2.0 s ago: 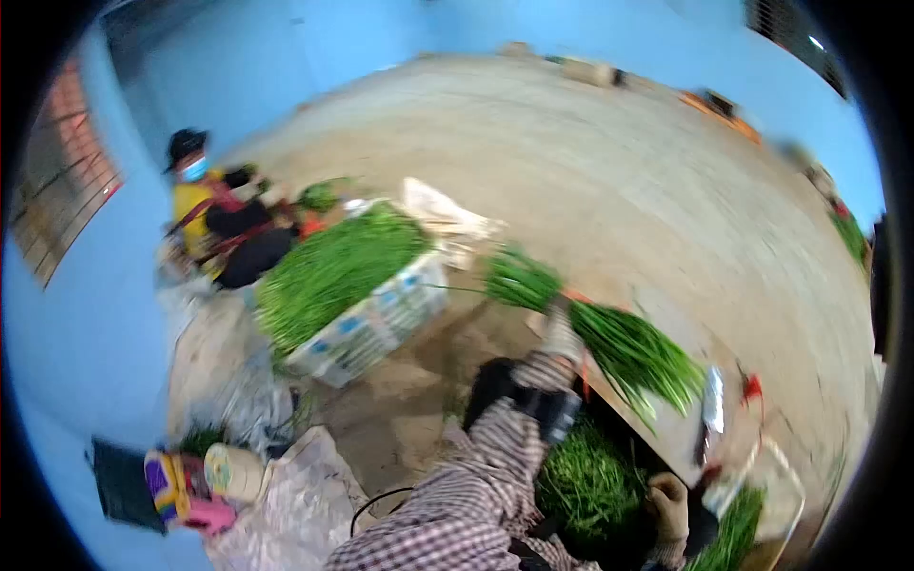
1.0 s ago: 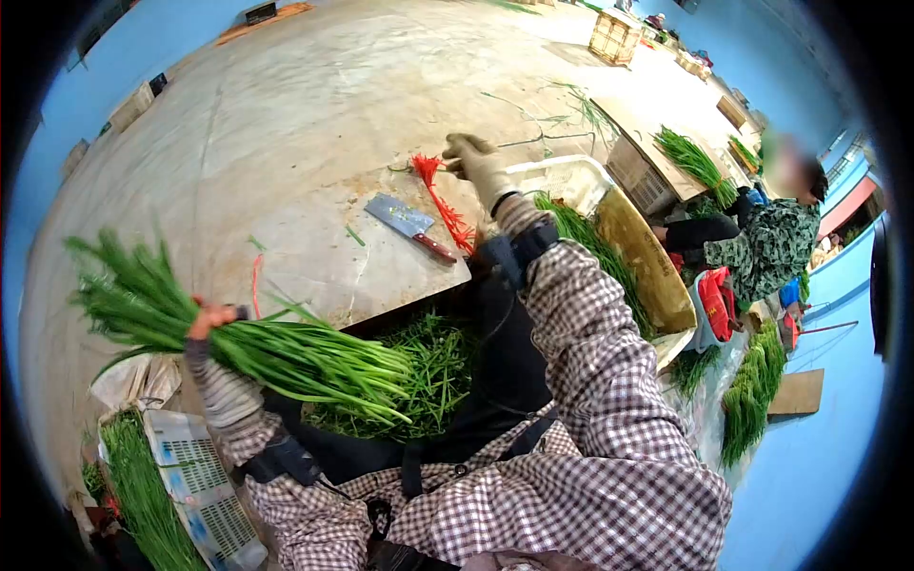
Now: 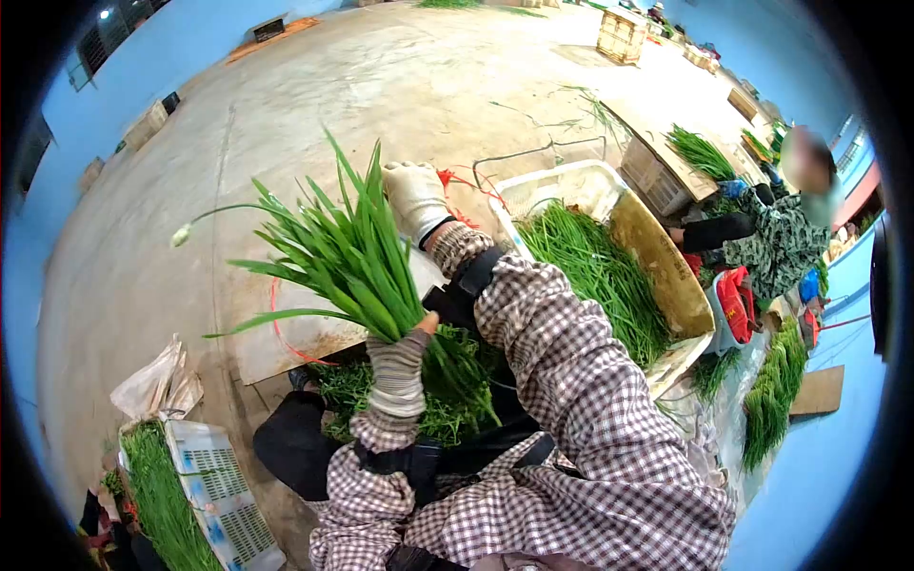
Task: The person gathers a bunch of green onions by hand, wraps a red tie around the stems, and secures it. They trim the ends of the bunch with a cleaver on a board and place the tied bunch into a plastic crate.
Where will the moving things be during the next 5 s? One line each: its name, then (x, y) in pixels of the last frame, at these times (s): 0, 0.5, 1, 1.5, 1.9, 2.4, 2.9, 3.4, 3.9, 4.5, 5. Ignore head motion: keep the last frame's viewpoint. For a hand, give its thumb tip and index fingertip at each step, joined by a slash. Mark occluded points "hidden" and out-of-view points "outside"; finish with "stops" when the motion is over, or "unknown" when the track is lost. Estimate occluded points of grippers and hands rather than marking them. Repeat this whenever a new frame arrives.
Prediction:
bunch of green onions: (383, 293) (367, 316) (408, 277) (410, 283) (469, 310) (508, 250) (302, 291) (281, 324) (303, 330) (245, 284) (245, 284)
left hand: (424, 314)/(409, 301) (410, 334)/(416, 329) (435, 308)/(415, 280) (440, 319)/(426, 291) (486, 368)/(495, 337) (486, 322)/(493, 295) (341, 316)/(349, 304) (280, 308)/(274, 291) (267, 285)/(274, 286) (258, 262)/(259, 257) (268, 267)/(268, 264)
right hand: (377, 189)/(377, 184) (390, 167)/(390, 164) (382, 200)/(385, 189) (389, 218)/(391, 207) (393, 235)/(394, 223) (365, 311)/(359, 305) (368, 201)/(367, 198) (465, 46)/(455, 34) (492, 179)/(495, 168) (456, 254)/(454, 244) (364, 296)/(370, 285)

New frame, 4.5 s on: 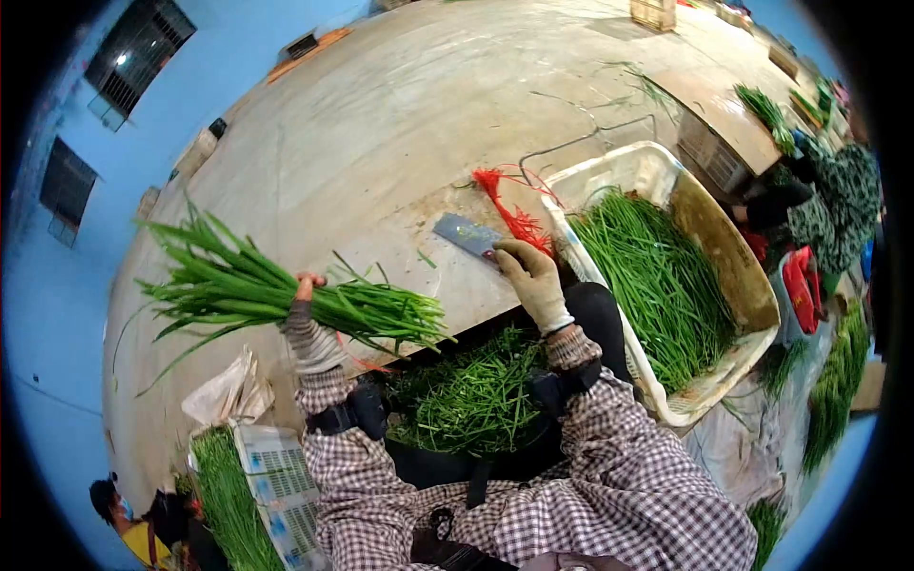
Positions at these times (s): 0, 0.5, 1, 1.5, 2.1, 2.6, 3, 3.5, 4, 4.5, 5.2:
bunch of green onions: (293, 300) (295, 299) (305, 332) (245, 358) (243, 400) (242, 415) (244, 421) (249, 424) (247, 398) (270, 351) (275, 289)
left hand: (303, 278)/(305, 274) (317, 282)/(317, 279) (262, 314)/(261, 308) (228, 348)/(223, 336) (219, 404)/(215, 393) (203, 420)/(200, 411) (219, 436)/(211, 423) (237, 445)/(231, 434) (223, 399)/(218, 388) (237, 325)/(242, 325) (251, 261)/(264, 262)
right hand: (498, 255)/(496, 245) (410, 303)/(416, 292) (458, 344)/(461, 356) (350, 358)/(346, 324) (428, 356)/(426, 340) (479, 387)/(476, 374) (418, 355)/(421, 365) (385, 360)/(383, 368) (405, 411)/(383, 388) (494, 380)/(477, 355) (421, 330)/(417, 305)

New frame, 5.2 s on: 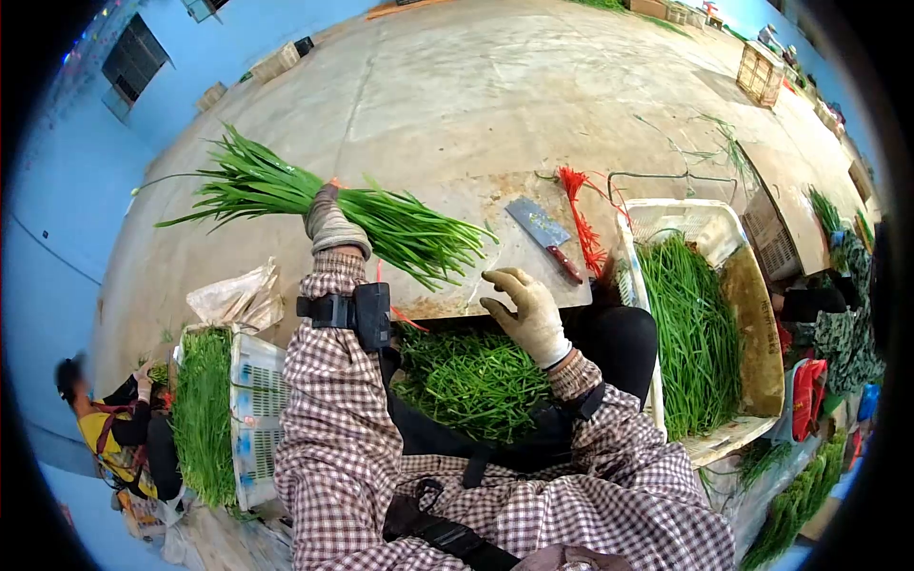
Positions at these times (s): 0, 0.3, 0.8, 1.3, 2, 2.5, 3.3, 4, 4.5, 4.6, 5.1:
bunch of green onions: (340, 210) (354, 215) (311, 228) (338, 235) (343, 269) (381, 241) (360, 258) (355, 252) (384, 263) (379, 262) (359, 245)
left hand: (324, 174)/(336, 180) (340, 176)/(350, 184) (292, 193)/(293, 197) (306, 227)/(312, 229) (334, 264)/(338, 266) (372, 230)/(378, 232) (358, 245)/(369, 247) (383, 236)/(379, 238) (370, 242)/(380, 247) (368, 246)/(380, 246) (392, 232)/(394, 233)
right hand: (485, 299)/(490, 273) (463, 270)/(474, 258) (522, 379)/(521, 358) (454, 326)/(456, 319) (394, 276)/(377, 238) (443, 251)/(426, 214) (404, 240)/(400, 208) (252, 234)/(251, 236) outside (410, 12)/outside (270, 226)/(270, 211)

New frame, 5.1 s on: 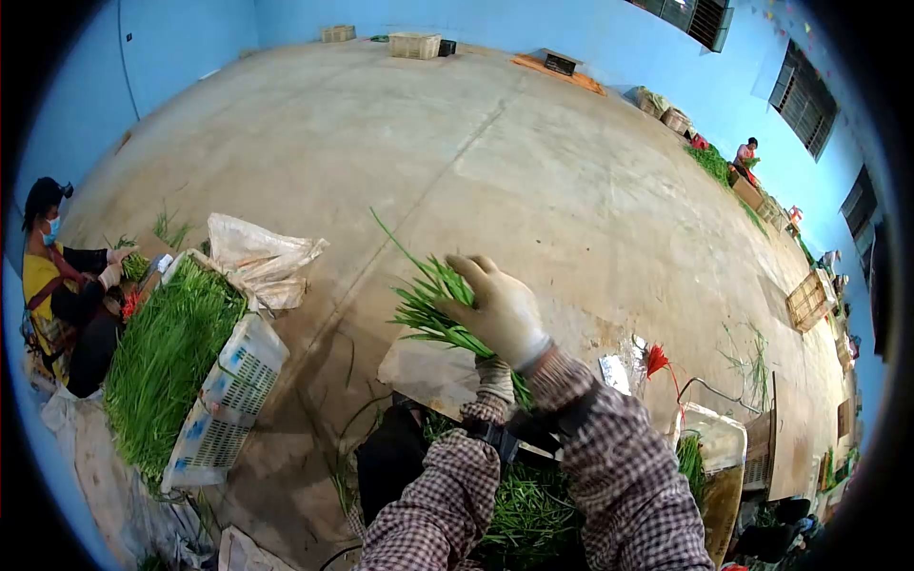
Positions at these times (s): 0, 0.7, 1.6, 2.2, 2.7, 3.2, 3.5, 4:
bunch of green onions: (464, 321) (491, 356) (485, 365) (486, 355) (497, 344) (500, 354) (499, 354) (509, 356)
left hand: (511, 335)/(504, 331) (504, 340)/(491, 340) (467, 343)/(467, 346) (468, 331)/(469, 336) (520, 380)/(542, 338) (509, 379)/(530, 351) (507, 377)/(530, 348) (584, 435)/(583, 417)

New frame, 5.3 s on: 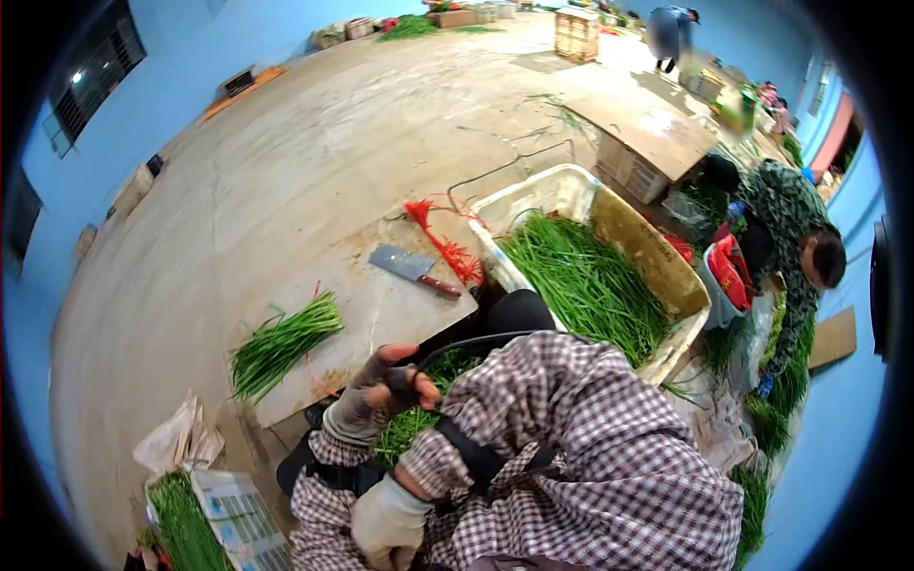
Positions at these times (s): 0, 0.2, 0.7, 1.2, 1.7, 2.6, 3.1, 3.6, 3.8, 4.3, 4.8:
left hand: (385, 392)/(410, 339) (420, 388)/(438, 357) (426, 355)/(445, 333) (483, 408)/(457, 350) (483, 375)/(477, 345) (650, 508)/(687, 457) (386, 508)/(422, 461) (400, 374)/(404, 369) (396, 396)/(399, 394) (444, 359)/(448, 359) (438, 340)/(441, 344)
right hand: (405, 563)/(393, 557) (404, 541)/(390, 537) (448, 482)/(453, 468) (401, 222)/(400, 198) (390, 122)/(380, 115) (393, 226)/(391, 219) (340, 200)/(333, 199) (536, 243)/(531, 237) (605, 289)/(606, 285) (558, 291)/(569, 272) (503, 255)/(525, 237)

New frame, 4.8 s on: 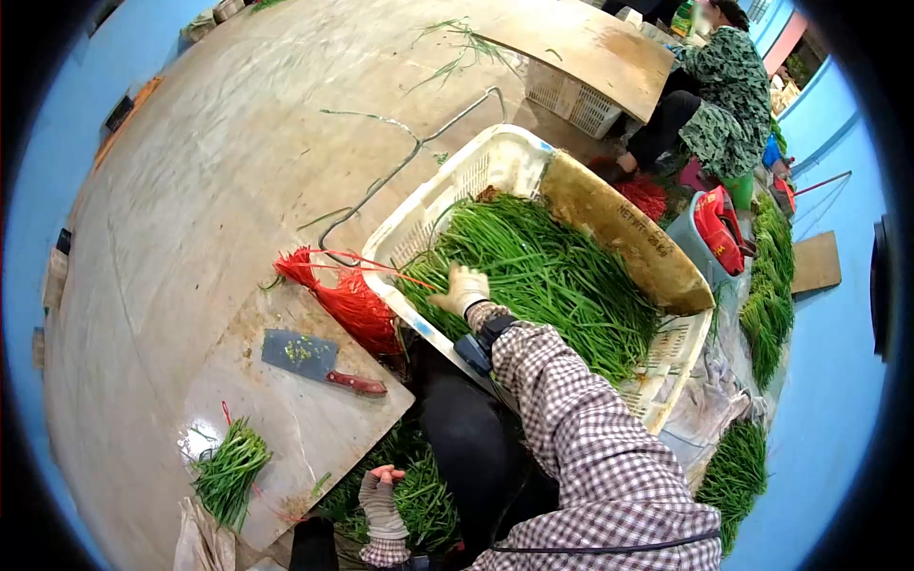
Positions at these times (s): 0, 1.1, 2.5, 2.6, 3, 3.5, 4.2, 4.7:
handful of loose green onions: hidden (484, 318) (500, 320) (498, 315) (484, 316) (471, 306) (462, 295) (476, 310)
single red tie: (374, 267) (303, 335) (292, 364) stops
left hand: (383, 466)/(390, 464) (300, 306)/(290, 297) (479, 273)/(446, 259) (468, 267)/(438, 260) (450, 274)/(432, 278) (444, 268)/(439, 279) (451, 279)/(449, 281) (453, 270)/(445, 265)
right hand: (431, 297)/(456, 256) (424, 303)/(432, 260) (475, 267)/(471, 236) (488, 267)/(486, 231) (508, 317)/(509, 301) (462, 320)/(462, 289) (476, 257)/(478, 250) (489, 254)/(486, 247)

